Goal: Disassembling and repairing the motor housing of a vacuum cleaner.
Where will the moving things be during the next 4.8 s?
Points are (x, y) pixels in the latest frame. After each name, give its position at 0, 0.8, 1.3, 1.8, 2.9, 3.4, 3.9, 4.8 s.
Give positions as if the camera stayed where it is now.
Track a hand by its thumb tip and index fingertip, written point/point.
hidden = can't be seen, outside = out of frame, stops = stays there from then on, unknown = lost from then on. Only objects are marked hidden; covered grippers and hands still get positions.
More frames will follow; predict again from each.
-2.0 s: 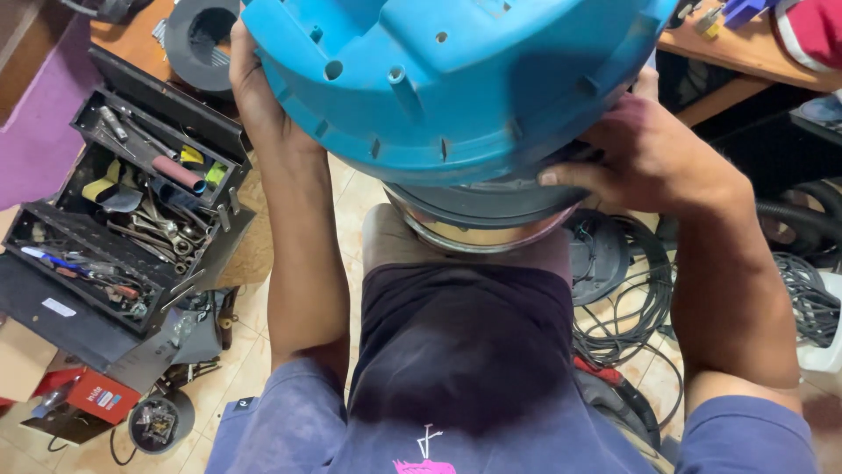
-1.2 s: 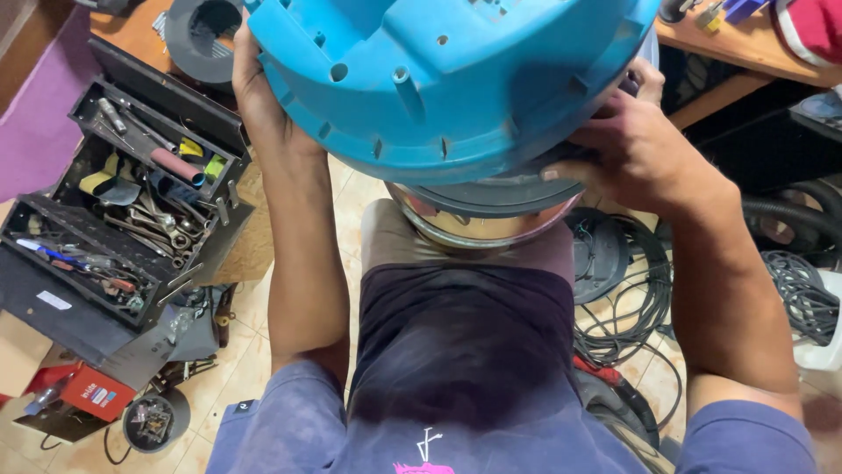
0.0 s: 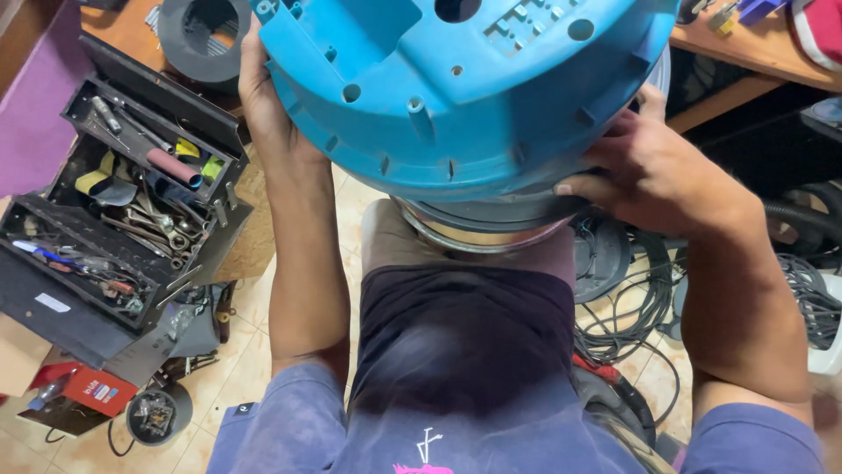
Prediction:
blue plastic motor housing cover: (463, 72) (460, 72) (500, 76) (517, 79) (525, 84) stops
left hand: (254, 31)/(282, 21) (258, 29)/(279, 9) (280, 24)/(316, 2) (331, 30)/outside (359, 16)/outside (349, 11)/outside (348, 8)/outside (368, 15)/outside
right hand: (573, 191)/(557, 164) (567, 204)/(549, 163) (772, 35)/(694, 35) (701, 50)/(663, 73) (683, 81)/(656, 93) (672, 88)/(658, 89) (642, 118)/(653, 100) (720, 48)/(667, 12)

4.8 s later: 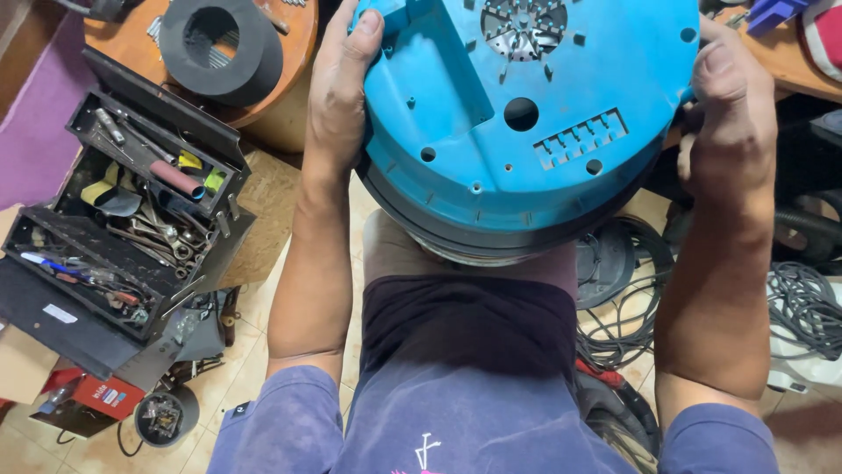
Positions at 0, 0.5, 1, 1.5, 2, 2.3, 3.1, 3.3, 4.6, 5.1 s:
blue plastic motor housing cover: (524, 92) (526, 92) (520, 91) (523, 91) (522, 92) (521, 91) (523, 90) (517, 83) (503, 67) (503, 78)
left hand: (367, 29)/outside (368, 30)/outside (361, 37)/outside (364, 32)/outside (361, 31)/(376, 5) (362, 43)/(345, 11) (367, 55)/(342, 28) (367, 53)/(343, 27) (363, 66)/(341, 23) (348, 71)/(333, 28)
right hand: (719, 60)/(667, 21) (725, 56)/(664, 25) (726, 58)/(659, 25) (729, 66)/(657, 33) (749, 59)/(648, 15) (758, 37)/(638, 18) (746, 23)/(640, 40) (742, 24)/(646, 51) (702, 40)/(642, 14) (739, 50)/(646, 19)

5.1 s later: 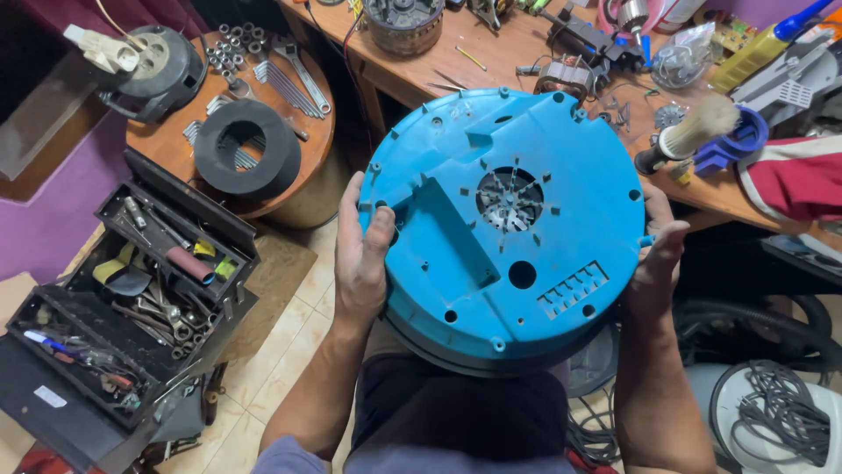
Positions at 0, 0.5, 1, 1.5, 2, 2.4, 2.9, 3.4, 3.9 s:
blue plastic motor housing cover: (504, 226) (487, 194) (430, 163) (483, 154) (476, 149) (484, 147) (480, 149) (482, 150) (493, 147)
left hand: (376, 221)/(362, 173) (258, 176)/(309, 142) (266, 184)/(308, 159) (325, 170)/(352, 157) (323, 163)/(349, 153) (321, 160)/(350, 145) (325, 162)/(352, 145) (318, 160)/(351, 139) (318, 158)/(347, 142)
right hand: (695, 230)/(621, 181) (799, 144)/(730, 123) (495, 221)/(509, 186) (512, 218)/(513, 190) (517, 216)/(514, 184) (519, 213)/(511, 178) (503, 237)/(505, 197) (506, 233)/(504, 191) (545, 252)/(541, 220)

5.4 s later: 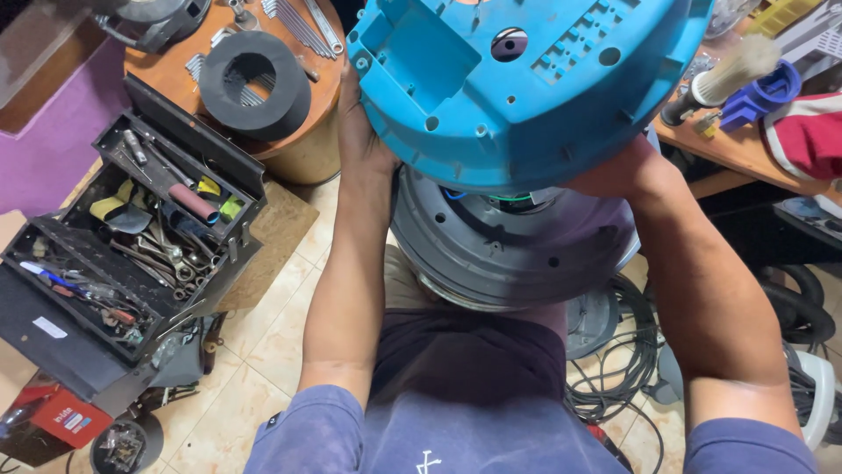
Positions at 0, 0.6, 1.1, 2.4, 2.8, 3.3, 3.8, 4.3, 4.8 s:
blue plastic motor housing cover: (526, 79) (520, 81) (519, 85) (551, 127) (557, 148) (560, 154) (558, 155) (552, 162) (542, 162)
left hand: (348, 69)/(370, 50) (344, 70)/(375, 57) (348, 70)/(379, 58) (369, 50)/(401, 61) (400, 78)/(436, 67) (425, 77)/(447, 91) (426, 86)/(445, 100) (424, 97)/(439, 115) (423, 103)/(433, 100)
right hand: (584, 240)/(580, 210) (545, 168)/(532, 130) (539, 181)/(532, 127) (726, 140)/(697, 122) (735, 174)/(700, 125) (726, 190)/(693, 154) (724, 184)/(669, 146) (715, 189)/(671, 139) (668, 182)/(656, 166)

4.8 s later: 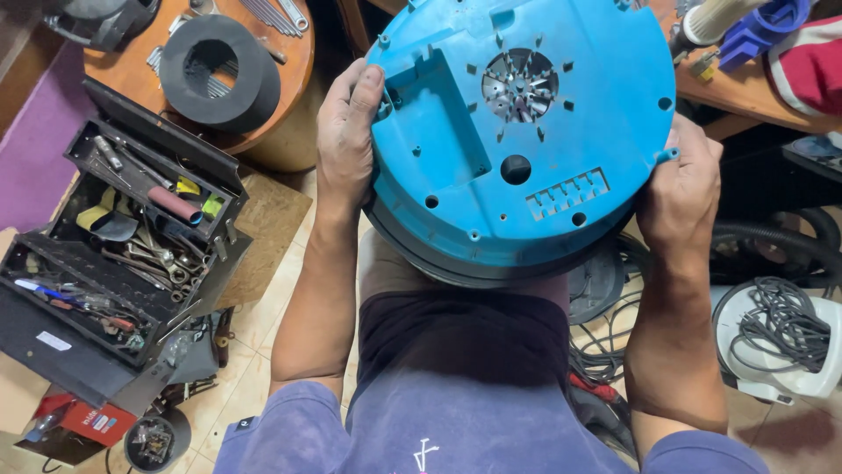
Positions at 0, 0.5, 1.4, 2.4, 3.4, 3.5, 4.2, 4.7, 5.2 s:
blue plastic motor housing cover: (518, 126) (519, 125) (525, 138) (523, 130) (523, 123) (522, 126) (520, 132) (531, 135) (557, 111)
left hand: (370, 76)/(389, 68) (375, 82)/(380, 63) (368, 81)/(397, 83) (371, 88)/(396, 93) (376, 98)/(384, 63) (375, 97)/(384, 61) (361, 100)/(355, 64) (362, 105)/(379, 90) (402, 217)/(387, 199)
right hand: (664, 133)/(652, 115) (671, 134)/(654, 121) (682, 135)/(650, 113) (674, 130)/(643, 113) (654, 142)/(656, 85) (652, 150)/(656, 88) (687, 156)/(681, 113) (666, 212)/(644, 177) (735, 74)/(703, 70)

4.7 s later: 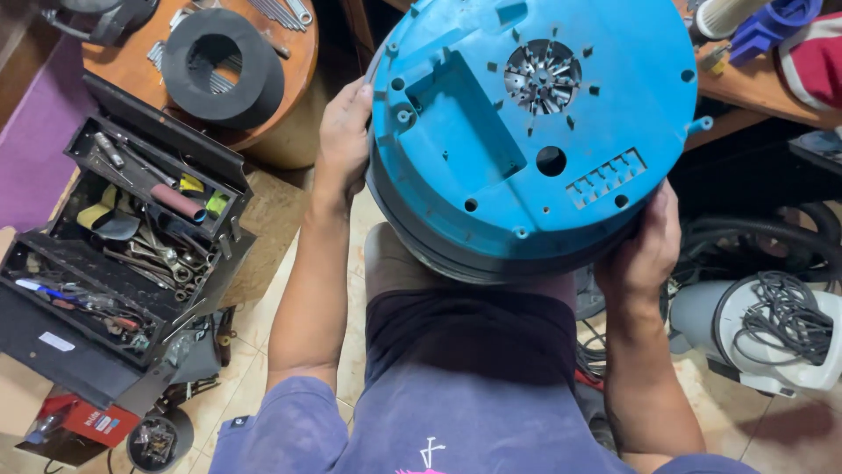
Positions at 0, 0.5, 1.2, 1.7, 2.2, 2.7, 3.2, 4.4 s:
blue plastic motor housing cover: (534, 121) (559, 98) (540, 104) (546, 100) (547, 93) (535, 95) (524, 99) (516, 80)
left hand: (366, 93)/(383, 80) (407, 204)/(391, 188) (376, 78)/(392, 73) (416, 199)/(397, 184) (363, 120)/(376, 112) (388, 171)/(377, 148) (357, 140)/(341, 109) (394, 82)/(364, 51)
right hand: (667, 195)/(645, 162) (733, 60)/(701, 57) (624, 239)/(616, 208) (704, 97)/(682, 87) (680, 182)/(664, 145) (668, 151)/(662, 112) (720, 132)/(698, 101) (667, 67)/(654, 27)

